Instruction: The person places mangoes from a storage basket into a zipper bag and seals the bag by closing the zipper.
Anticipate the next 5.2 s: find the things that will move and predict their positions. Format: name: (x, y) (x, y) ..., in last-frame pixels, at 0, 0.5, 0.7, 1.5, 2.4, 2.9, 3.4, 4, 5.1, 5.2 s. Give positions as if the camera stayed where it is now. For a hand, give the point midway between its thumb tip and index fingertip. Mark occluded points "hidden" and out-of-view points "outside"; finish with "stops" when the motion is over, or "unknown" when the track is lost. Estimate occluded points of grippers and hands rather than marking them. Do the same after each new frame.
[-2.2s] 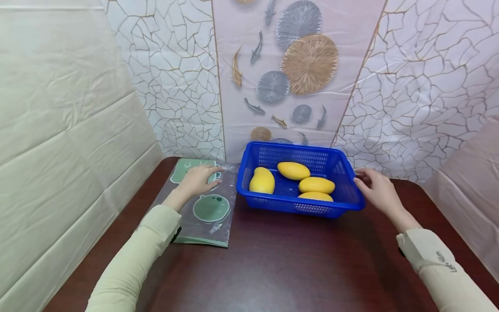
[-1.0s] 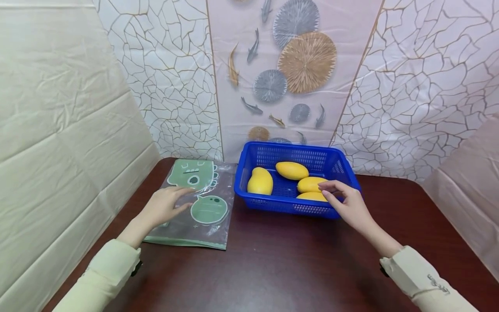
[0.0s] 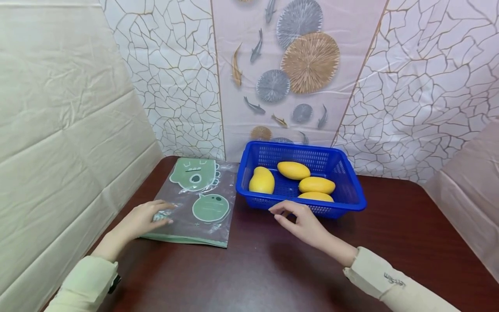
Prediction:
clear zipper bag with green cartoon print: (195, 199) (195, 199) (195, 199) (199, 198) (202, 192) stops
left hand: (180, 214) (179, 231) (180, 233) (184, 232) (188, 217) (191, 217) (193, 211) (190, 208) stops
right hand: (277, 214) (268, 225) (269, 225) (255, 232) (226, 233) (226, 226) (232, 224) (229, 203) (229, 218) (230, 218)

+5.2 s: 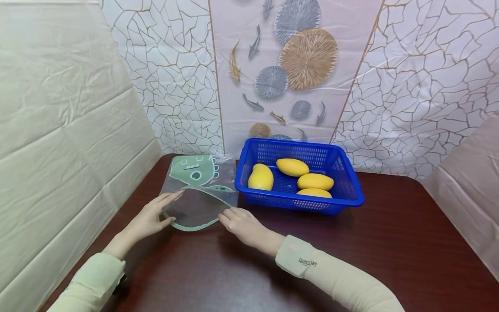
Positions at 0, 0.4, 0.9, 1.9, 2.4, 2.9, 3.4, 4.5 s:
left hand: (186, 205) (181, 205) (175, 203) (174, 200) (174, 199) (173, 198) (174, 197) (176, 194)
right hand: (229, 215) (238, 210) (256, 199) (294, 181) (310, 178) (316, 179) (320, 185) (321, 191)

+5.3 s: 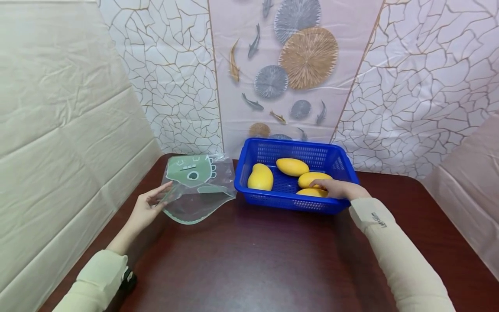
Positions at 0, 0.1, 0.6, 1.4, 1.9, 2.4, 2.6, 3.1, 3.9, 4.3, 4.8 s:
yellow mango: (313, 193) (312, 193) (310, 191) (312, 188) (311, 185) (310, 183) (309, 182) (305, 179) (298, 179) (295, 180) (289, 180)
right hand: (318, 192) (317, 192) (318, 190) (318, 186) (318, 182) (318, 180) (317, 179) (313, 177) (307, 176) (304, 177) (298, 178)

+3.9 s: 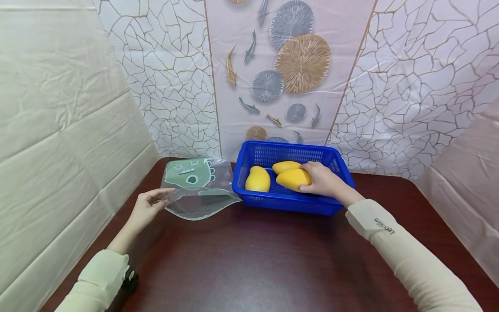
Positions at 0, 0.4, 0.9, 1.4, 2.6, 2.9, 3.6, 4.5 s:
yellow mango: (294, 179) (291, 181) (285, 181) (279, 183) (238, 204) (227, 206) (222, 212) (216, 219)
left hand: (178, 195) (178, 195) (177, 196) (176, 195) (179, 194) (181, 195) (186, 197) (190, 199)
right hand: (303, 177) (300, 178) (294, 179) (287, 182) (247, 202) (236, 204) (227, 216) (220, 224)

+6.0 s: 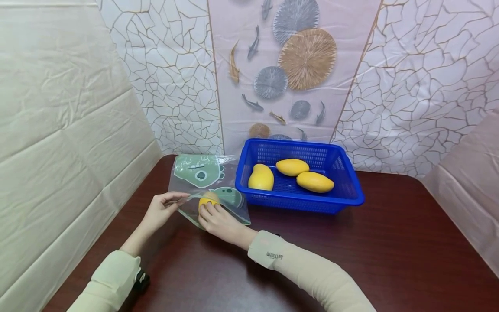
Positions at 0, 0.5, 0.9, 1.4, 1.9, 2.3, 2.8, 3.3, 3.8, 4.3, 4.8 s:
yellow mango: (209, 205) (209, 197) (212, 190) stops
right hand: (209, 214) (211, 208) (215, 201) (211, 212) (217, 223) (227, 224) (247, 210) (273, 187) (298, 179) (322, 179) (324, 179)

